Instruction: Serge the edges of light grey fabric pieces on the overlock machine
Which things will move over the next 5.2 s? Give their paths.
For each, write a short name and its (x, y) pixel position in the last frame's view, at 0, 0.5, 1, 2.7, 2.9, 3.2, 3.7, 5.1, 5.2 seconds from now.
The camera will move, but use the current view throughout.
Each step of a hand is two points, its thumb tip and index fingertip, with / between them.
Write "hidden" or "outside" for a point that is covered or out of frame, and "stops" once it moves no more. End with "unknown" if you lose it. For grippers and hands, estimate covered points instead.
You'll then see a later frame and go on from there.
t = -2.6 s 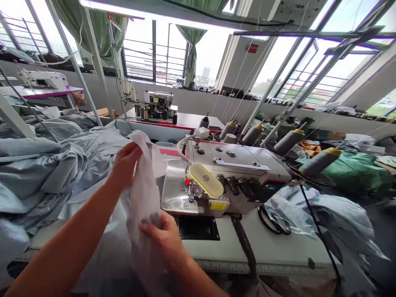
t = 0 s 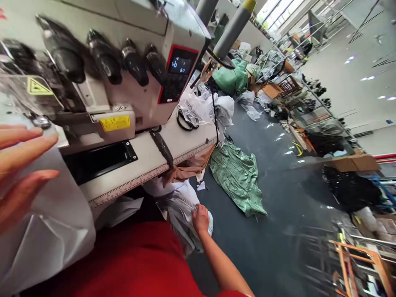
light grey fabric piece: (184, 214) (186, 215) (193, 219) hidden hidden outside hidden outside outside
right hand: (191, 206)/(193, 204) (196, 213)/(198, 212) (209, 205)/(209, 206) unknown

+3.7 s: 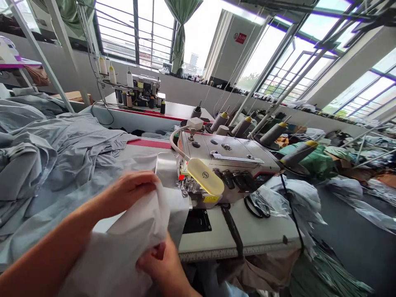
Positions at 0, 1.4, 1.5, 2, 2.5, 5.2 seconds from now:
light grey fabric piece: (124, 243) (156, 242) (158, 243) (154, 248) (160, 248) (134, 240)
left hand: (154, 185)/(154, 192) (176, 192)/(176, 200) (176, 192)/(174, 201) (173, 192)/(169, 203) (178, 201)/(177, 205) (150, 177)/(143, 182)
right hand: (139, 263)/(144, 235) (173, 245)/(172, 255) (176, 244)/(171, 254) (183, 238)/(179, 251) (184, 237)/(182, 249) (186, 233)/(185, 241)

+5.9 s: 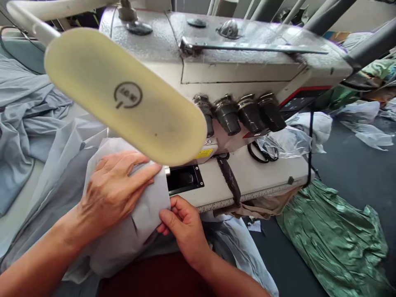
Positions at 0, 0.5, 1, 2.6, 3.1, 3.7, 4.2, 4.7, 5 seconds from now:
light grey fabric piece: (133, 223) (145, 210) (157, 198) stops
small white label strip: hidden hidden hidden hidden hidden (250, 221) (275, 190) (265, 168) (263, 166)
right hand: (158, 210)/(160, 214) (298, 156)/(287, 152) (293, 149)/(284, 143) (221, 209)/(222, 205) (230, 212)/(230, 211) (248, 213)/(244, 219) (274, 191)/(268, 195) (279, 171)/(275, 161) (266, 168)/(261, 169)

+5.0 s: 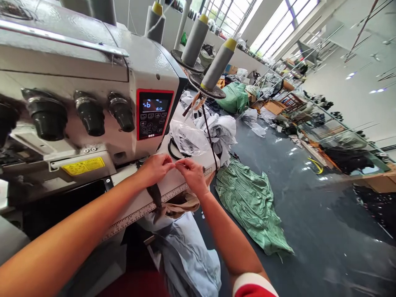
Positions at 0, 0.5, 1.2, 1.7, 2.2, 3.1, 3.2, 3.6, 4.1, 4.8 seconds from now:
small white label strip: (175, 163) (176, 167) (174, 169) (181, 182) (190, 197) (180, 181) (179, 180) (175, 173) stops
left hand: (172, 165)/(172, 167) (166, 166)/(169, 168) (170, 167)/(169, 168) (183, 177)/(184, 180) (182, 197)/(183, 203) (166, 175)/(165, 174) (166, 173)/(166, 170) (167, 174)/(172, 171) (126, 238)/(140, 225) (128, 249)/(141, 241)
right hand: (175, 165)/(174, 166) (191, 167)/(190, 173) (193, 206)/(189, 209) (162, 209)/(162, 210) (170, 213)/(169, 211) (174, 212)/(176, 214) (173, 212)/(174, 214) (171, 212)/(172, 213) (179, 213)/(178, 214) (164, 214)/(165, 214)

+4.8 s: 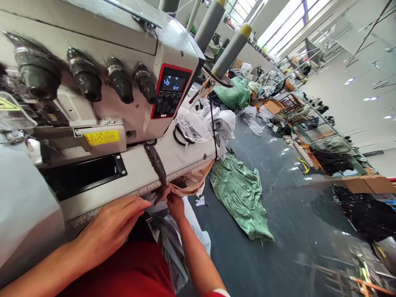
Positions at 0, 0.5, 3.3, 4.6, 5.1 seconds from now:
light grey fabric piece: (26, 210) (26, 210) outside outside outside
left hand: (141, 213)/(153, 207) (144, 211)/(155, 207) outside outside outside

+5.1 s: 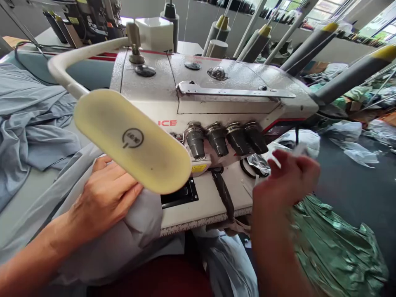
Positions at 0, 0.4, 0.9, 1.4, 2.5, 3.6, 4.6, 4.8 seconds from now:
light grey fabric piece: (127, 235) (117, 229) (124, 214) (116, 208) (99, 206) stops
small white label strip: (299, 151) (146, 234) (151, 239) (118, 256) (158, 239) (133, 276) (127, 279) (129, 284)
right hand: (273, 158)/(274, 157) (157, 225)/(154, 234) (161, 229)/(159, 236) (134, 240)/(130, 251) (170, 235)/(163, 238) (139, 287)/(133, 296) (135, 296)/(131, 291) (135, 292)/outside

